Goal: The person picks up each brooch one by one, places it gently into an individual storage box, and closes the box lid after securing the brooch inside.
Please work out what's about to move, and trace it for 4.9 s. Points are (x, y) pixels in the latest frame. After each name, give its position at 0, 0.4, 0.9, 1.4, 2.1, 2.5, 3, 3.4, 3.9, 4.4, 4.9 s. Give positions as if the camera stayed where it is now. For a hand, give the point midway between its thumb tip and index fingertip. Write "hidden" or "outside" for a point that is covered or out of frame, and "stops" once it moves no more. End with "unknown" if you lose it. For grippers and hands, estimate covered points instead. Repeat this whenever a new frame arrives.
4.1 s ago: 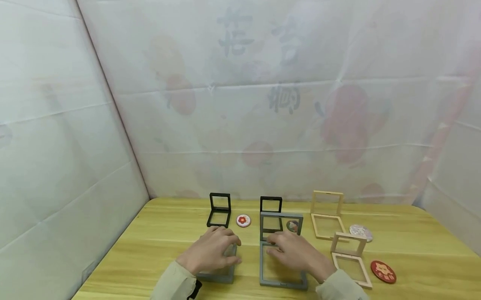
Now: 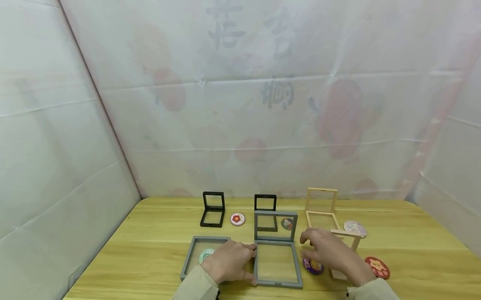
purple round brooch: (313, 265) (313, 265) (311, 264) (310, 262) (308, 261) (306, 256) (303, 255) (299, 255) (296, 251) (289, 251) (285, 252)
right hand: (304, 255) (307, 256) (315, 264) (316, 270) (315, 267) (311, 262) (307, 262) (302, 262) (298, 259) (292, 260) (288, 261)

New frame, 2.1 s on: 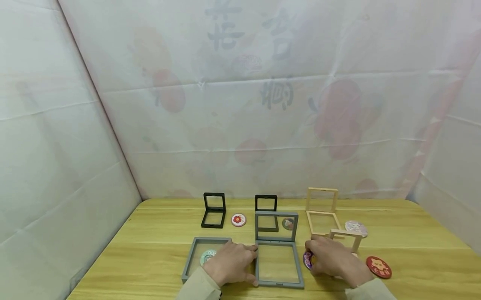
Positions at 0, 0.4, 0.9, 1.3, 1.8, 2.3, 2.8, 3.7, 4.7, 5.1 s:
purple round brooch: (310, 261) (308, 256) (304, 254) (300, 254) (298, 251) (291, 250) (286, 252) (280, 256) (276, 260) (275, 260)
right hand: (316, 266) (312, 262) (308, 262) (303, 262) (300, 259) (293, 260) (289, 261) (283, 266) (279, 270) (279, 270)

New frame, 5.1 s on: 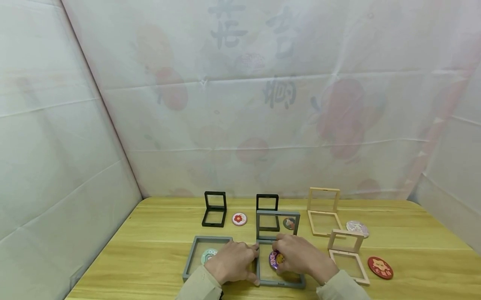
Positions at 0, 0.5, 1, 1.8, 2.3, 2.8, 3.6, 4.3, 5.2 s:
left hand: (263, 276) (264, 275) (262, 271) (261, 249) (256, 234) (256, 224) (254, 221) (259, 219) (263, 225)
right hand: (281, 270) (280, 270) (282, 259) (289, 252) (295, 245) (298, 227) (301, 221) (299, 223) (297, 226)

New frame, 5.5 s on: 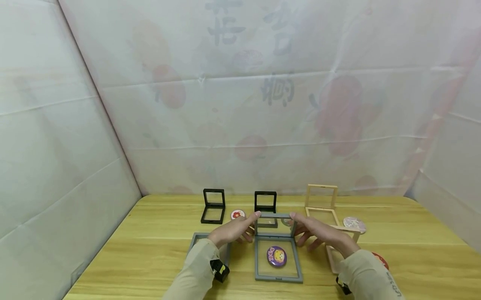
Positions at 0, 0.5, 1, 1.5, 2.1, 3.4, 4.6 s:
left hand: (262, 222) (262, 221) (263, 225) (264, 229) (262, 233) (262, 244) (263, 252)
right hand: (295, 224) (295, 226) (296, 230) (297, 230) (296, 235) (296, 247) (296, 253)

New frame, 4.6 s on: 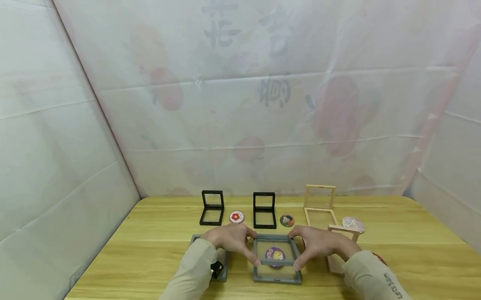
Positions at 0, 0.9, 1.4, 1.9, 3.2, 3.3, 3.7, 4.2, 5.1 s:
left hand: (262, 253) (262, 259) (262, 263) (262, 265) (261, 269) stops
right hand: (295, 254) (294, 257) (293, 260) (293, 262) stops

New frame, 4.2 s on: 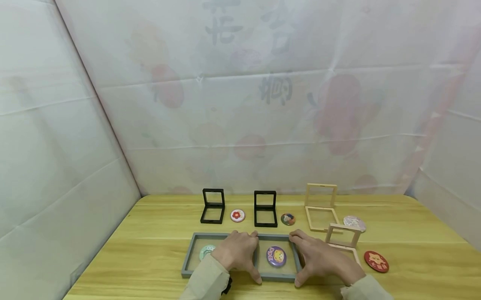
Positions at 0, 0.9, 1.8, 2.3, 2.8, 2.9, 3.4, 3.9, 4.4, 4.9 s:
left hand: (262, 268) (262, 268) (279, 256) (289, 256) (296, 257) (299, 258) (305, 262) (317, 264) (326, 268) (330, 272)
right hand: (294, 264) (295, 263) (296, 254) (305, 254) (313, 252) (316, 253) (326, 255) (340, 255) (350, 255) (356, 257)

